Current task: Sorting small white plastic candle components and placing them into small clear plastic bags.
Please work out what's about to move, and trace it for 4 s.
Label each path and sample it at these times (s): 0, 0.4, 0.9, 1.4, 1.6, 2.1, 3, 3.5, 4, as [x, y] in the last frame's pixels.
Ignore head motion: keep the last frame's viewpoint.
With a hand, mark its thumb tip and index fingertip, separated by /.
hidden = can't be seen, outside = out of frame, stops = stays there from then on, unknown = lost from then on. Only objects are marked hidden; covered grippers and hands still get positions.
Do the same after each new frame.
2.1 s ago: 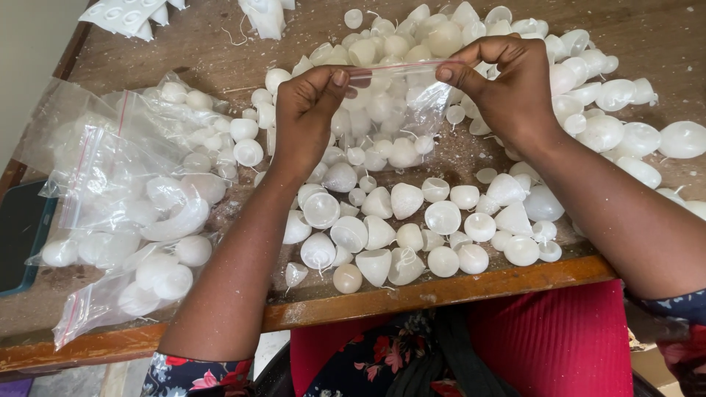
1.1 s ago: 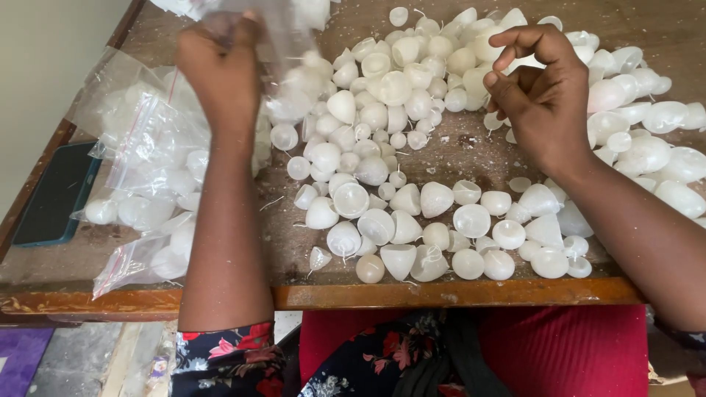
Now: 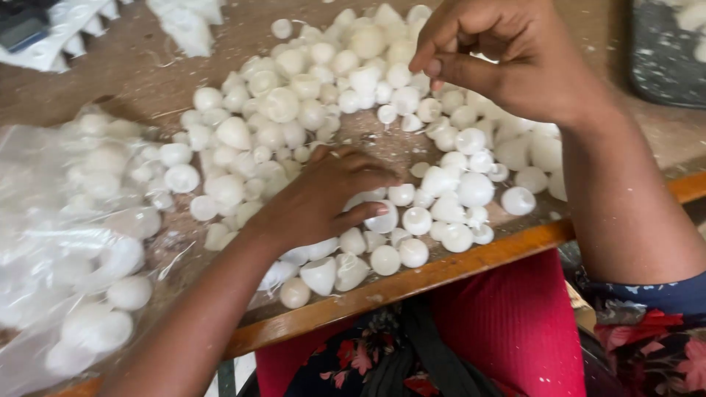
clear plastic zip bag: hidden hidden hidden [584, 316] [382, 123] [237, 39] [274, 104] [267, 110] [300, 120]
handful of small white plastic candle cups: hidden hidden hidden hidden hidden hidden [374, 106] [359, 94] [333, 126]
left hand: [386, 213]/[400, 183] [340, 183]/[345, 171] [270, 143]/[272, 141] [327, 147]/[324, 145] [273, 111]/[303, 131] [158, 43]/[156, 37] [328, 146]/[330, 119] [314, 142]/[313, 89] [324, 140]/[302, 90]
right hand: [430, 61]/[432, 63] outside [539, 218]/[536, 200] [652, 290]/[647, 286] [495, 94]/[470, 96] [368, 84]/[346, 69] [403, 124]/[362, 103] [371, 122]/[340, 88] [345, 153]/[301, 109]

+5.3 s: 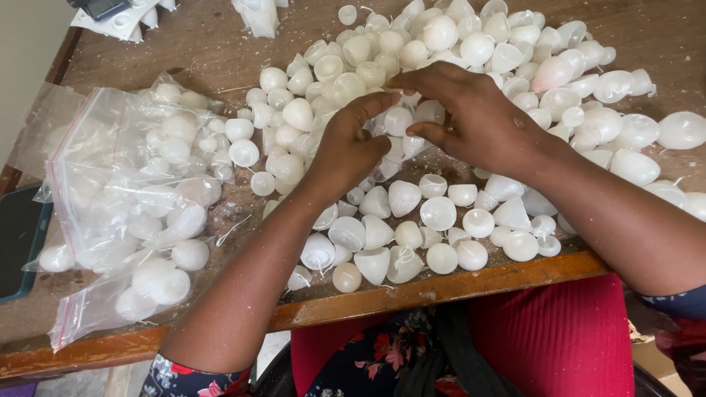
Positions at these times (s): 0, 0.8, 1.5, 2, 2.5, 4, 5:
clear plastic zip bag: [381, 130] [397, 123] [438, 112] [418, 105] [409, 108] [422, 137] [403, 121]
handful of small white plastic candle cups: [404, 125] [396, 134] [442, 137] [413, 134] [405, 141] [418, 152] [399, 152]
left hand: [385, 147]/[396, 104] [376, 137]/[406, 86] [405, 110]/[406, 94] [356, 88]/[366, 75] [347, 89]/[361, 43] [398, 112]/[395, 100] [366, 89]/[365, 85]
right hand: [414, 136]/[394, 85] [439, 107]/[429, 101] [472, 59]/[484, 60] [468, 51]/[487, 29] [453, 69]/[467, 16] [432, 105]/[440, 107] [433, 78]/[443, 72]

